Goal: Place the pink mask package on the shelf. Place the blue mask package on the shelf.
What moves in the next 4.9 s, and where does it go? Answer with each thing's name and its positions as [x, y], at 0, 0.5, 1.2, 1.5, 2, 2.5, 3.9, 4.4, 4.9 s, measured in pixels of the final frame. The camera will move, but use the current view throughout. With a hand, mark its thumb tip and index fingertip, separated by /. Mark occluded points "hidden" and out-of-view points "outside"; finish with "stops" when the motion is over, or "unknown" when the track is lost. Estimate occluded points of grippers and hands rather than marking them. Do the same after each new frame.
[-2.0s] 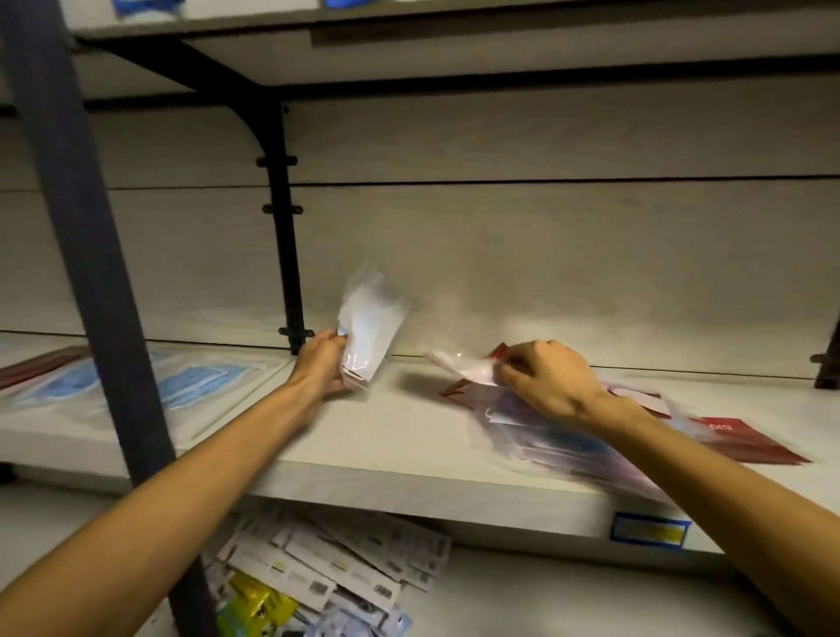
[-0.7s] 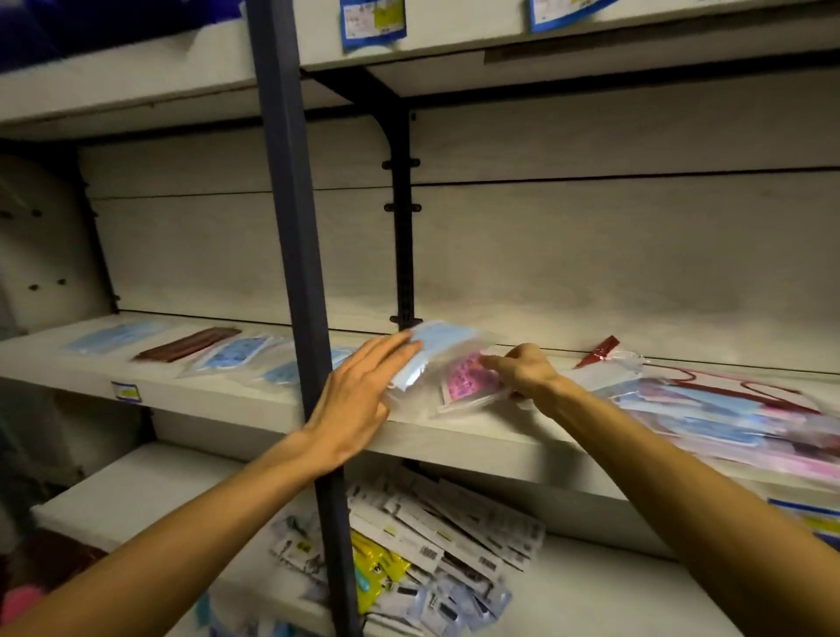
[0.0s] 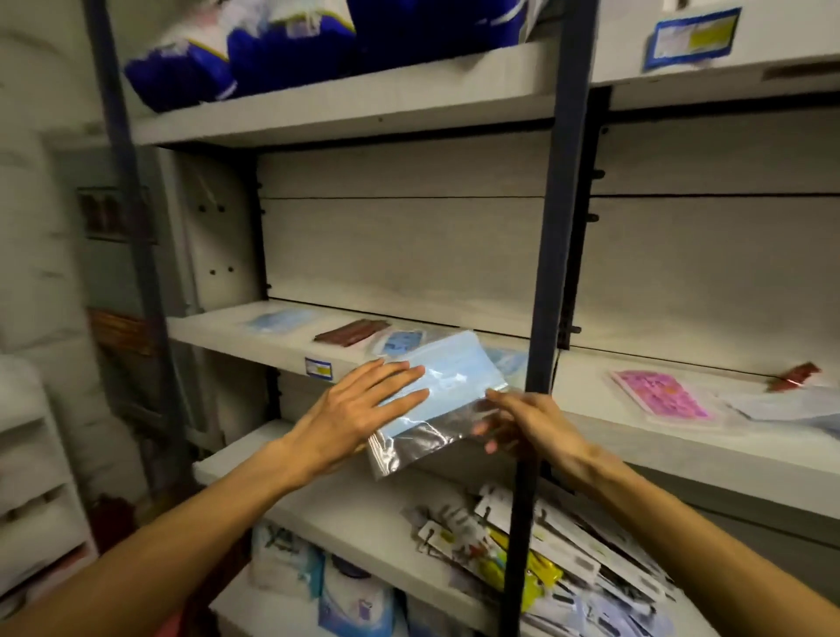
plain blue mask package: [436, 391] [305, 340] [282, 320] stops
blue patterned mask package: hidden hidden hidden hidden hidden hidden [786, 344] [735, 330] [618, 342]
left hand: [389, 418]/[422, 384] [239, 395]/[275, 349] [249, 326]/[260, 317] [255, 308]/[263, 295] [328, 335]/[339, 319] [499, 445]/[488, 441] [649, 377]/[649, 376] [639, 350]/[647, 348] [541, 371]/[544, 372]
right hand: [487, 388]/[477, 408] [338, 331]/[325, 338] [302, 306]/[313, 314] [297, 306]/[318, 303] [359, 326]/[369, 307] [597, 447]/[601, 414] [833, 355]/[813, 356] [770, 325]/[767, 326] [646, 345]/[643, 348]

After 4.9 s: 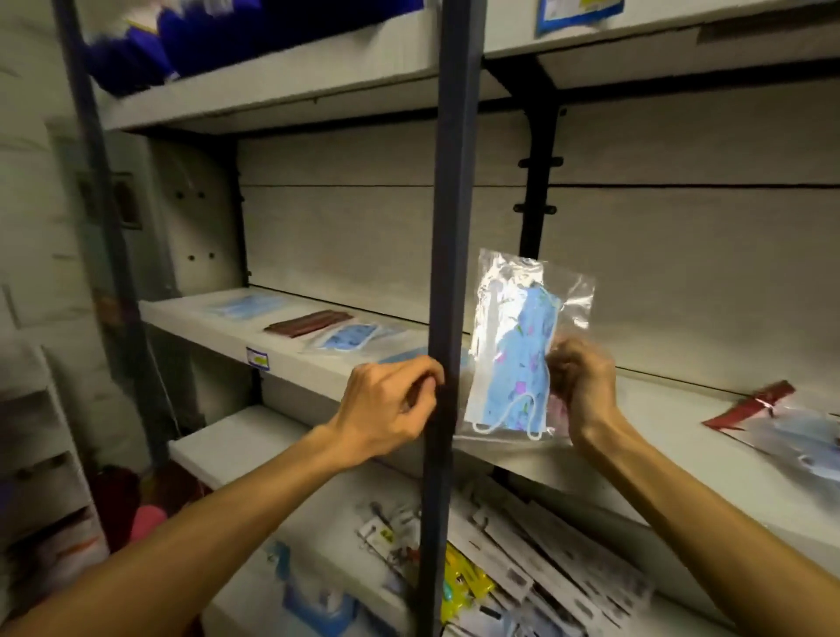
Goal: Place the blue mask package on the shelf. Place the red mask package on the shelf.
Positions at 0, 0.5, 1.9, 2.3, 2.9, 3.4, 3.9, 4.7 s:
blue patterned mask package: [520, 352] [366, 340] [343, 337] stops
red mask package: outside outside outside outside outside outside outside [495, 409]
plain blue mask package: hidden hidden outside outside outside outside [792, 367] [364, 443]
left hand: [429, 380]/[436, 381] [269, 357]/[274, 352] [437, 442]/[420, 446] [808, 527]/[778, 508] outside/[811, 394] outside [777, 376]/[736, 381] [303, 445]/[343, 412]
right hand: [553, 358]/[547, 360] [388, 356]/[383, 344] [607, 461]/[583, 426] outside outside outside outside [544, 447]/[529, 428]

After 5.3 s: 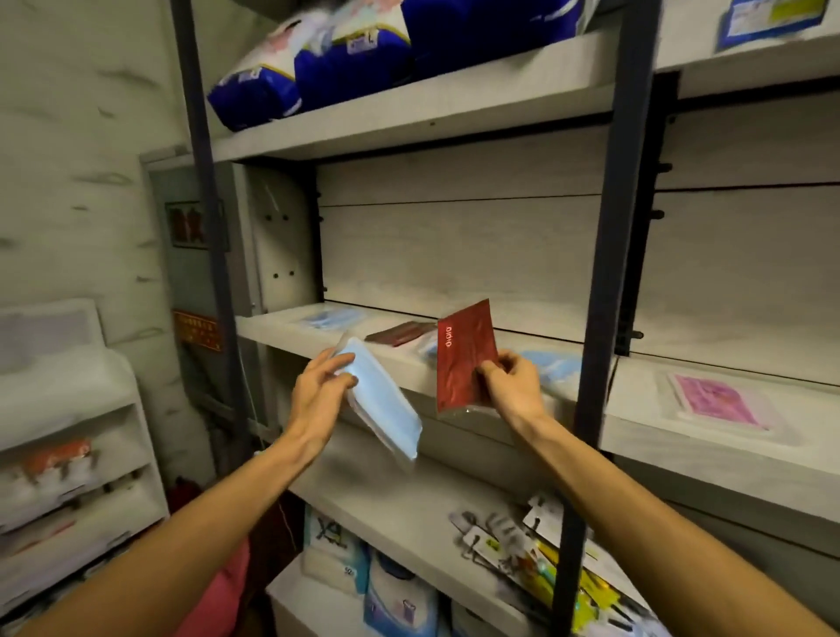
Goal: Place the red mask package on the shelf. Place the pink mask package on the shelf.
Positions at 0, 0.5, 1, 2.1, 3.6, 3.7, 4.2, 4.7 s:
red mask package: [466, 357] [390, 316] [398, 339] [398, 331] stops
plain blue mask package: [381, 399] [327, 334] [331, 307] [300, 310] hidden hidden hidden hidden
left hand: [348, 382]/[357, 359] [311, 321]/[303, 290] [308, 292]/[308, 267] [382, 336]/[381, 308] outside outside outside outside
right hand: [481, 365]/[477, 363] [394, 328]/[403, 321] [364, 311]/[382, 301] [407, 343]/[443, 308] outside outside outside outside

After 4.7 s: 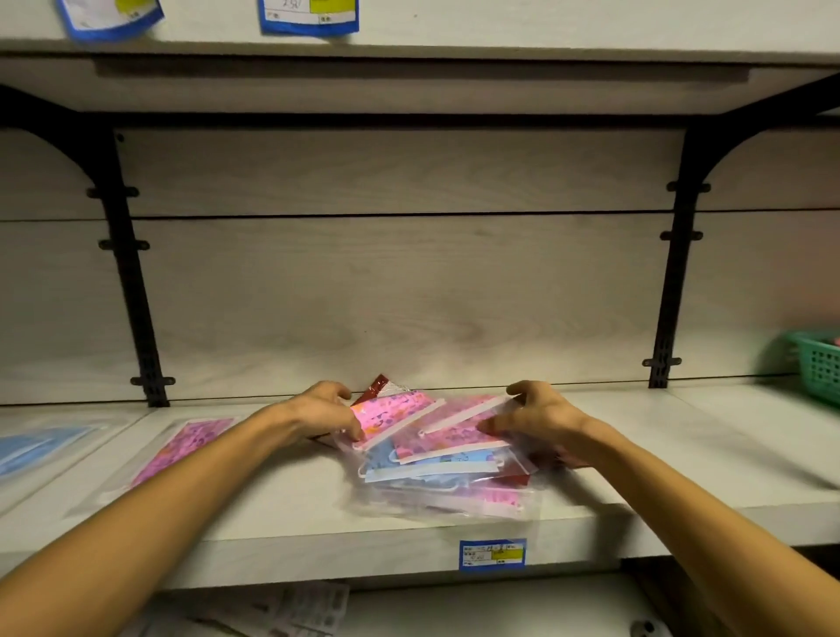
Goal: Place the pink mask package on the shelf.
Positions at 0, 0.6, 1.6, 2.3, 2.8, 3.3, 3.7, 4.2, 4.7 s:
pink patterned mask package: [391, 415] [409, 405] [244, 391] [157, 452] stops
pink patterned mask package: [453, 431] [435, 435] [291, 404] hidden hidden hidden hidden hidden hidden
blue patterned mask package: [430, 462] [430, 462] [430, 462] [430, 462] [440, 439] [396, 391] [386, 381] [342, 365] [51, 499]
bunch of blue patterned mask packages: hidden hidden hidden hidden hidden [465, 432] [475, 409] [472, 359] [224, 432]
left hand: [359, 435]/[351, 401] [406, 416]/[387, 398] [223, 404]/[219, 395] [273, 417]/[277, 396] [439, 438]/[426, 422] [390, 388]/[377, 377] [366, 377]/[368, 375] [323, 378]/[328, 369] outside
right hand: [479, 428]/[508, 392] [476, 396]/[470, 367] [324, 372]/[325, 353] [403, 391]/[419, 370] [493, 407]/[490, 413] [498, 424]/[502, 403] [513, 389]/[516, 393] [514, 350]/[517, 346] [282, 424]/[289, 412]

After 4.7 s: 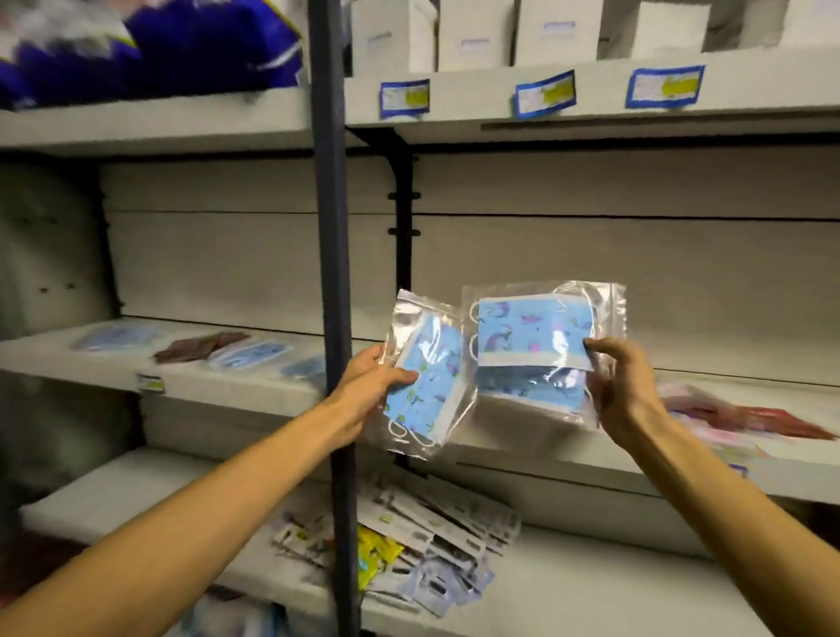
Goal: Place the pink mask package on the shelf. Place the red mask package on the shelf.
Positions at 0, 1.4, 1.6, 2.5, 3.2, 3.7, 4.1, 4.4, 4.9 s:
blue patterned mask package: [427, 376] [212, 347] [234, 351] [244, 357] stops
bunch of blue patterned mask packages: [535, 349] [231, 358] [231, 358] hidden hidden hidden hidden hidden hidden
left hand: [413, 381]/[410, 364] [201, 335]/[199, 317] [221, 349]/[224, 318] [260, 377]/[271, 380] [520, 426]/[511, 406] [564, 368]/[542, 362] [555, 380]/[538, 359] [545, 387]/[542, 378] [535, 369]/[543, 368]
right hand: [583, 347]/[578, 343] [283, 324]/[294, 313] [276, 330]/[285, 323] [317, 379]/[321, 343] [649, 457]/[679, 428] [650, 376]/[698, 382] [640, 383]/[670, 402] [669, 385]/[692, 365] [655, 398]/[665, 369]

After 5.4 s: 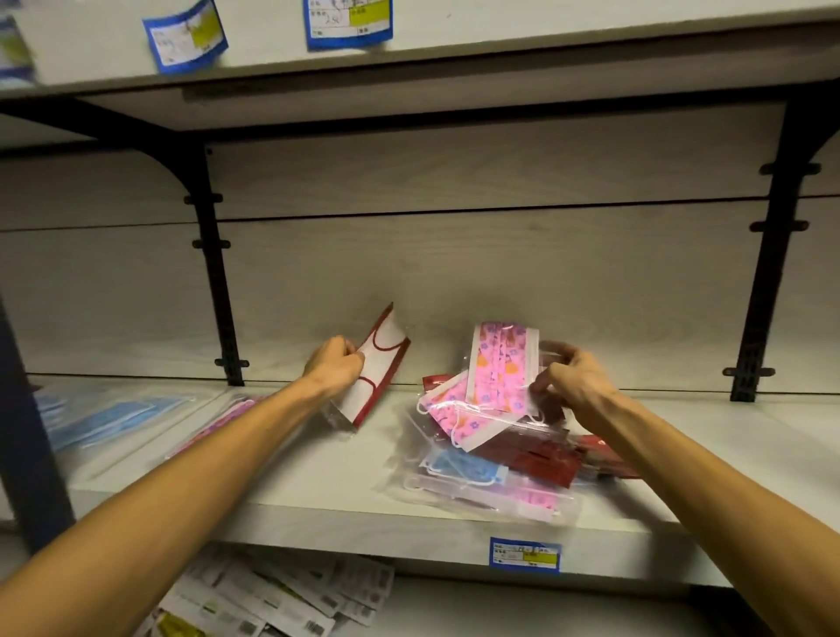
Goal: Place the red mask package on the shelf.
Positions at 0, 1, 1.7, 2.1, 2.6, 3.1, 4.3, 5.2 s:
red mask package: [371, 368] [346, 408] [332, 384] [238, 394] [81, 404] [117, 449] outside outside
bunch of pink patterned mask packages: [491, 384] [488, 409] [488, 348] [445, 319] [320, 376] [294, 418] [348, 414] [348, 414]
left hand: [354, 357]/[358, 360] [324, 428]/[335, 407] [315, 392]/[322, 379] [194, 418]/[204, 392] [4, 447]/[24, 401] [28, 491]/[54, 439] outside outside
right hand: [542, 396]/[538, 352] [520, 428]/[528, 408] [519, 383]/[526, 357] [409, 377]/[409, 365] [255, 444]/[263, 419] [257, 441]/[279, 428] outside outside

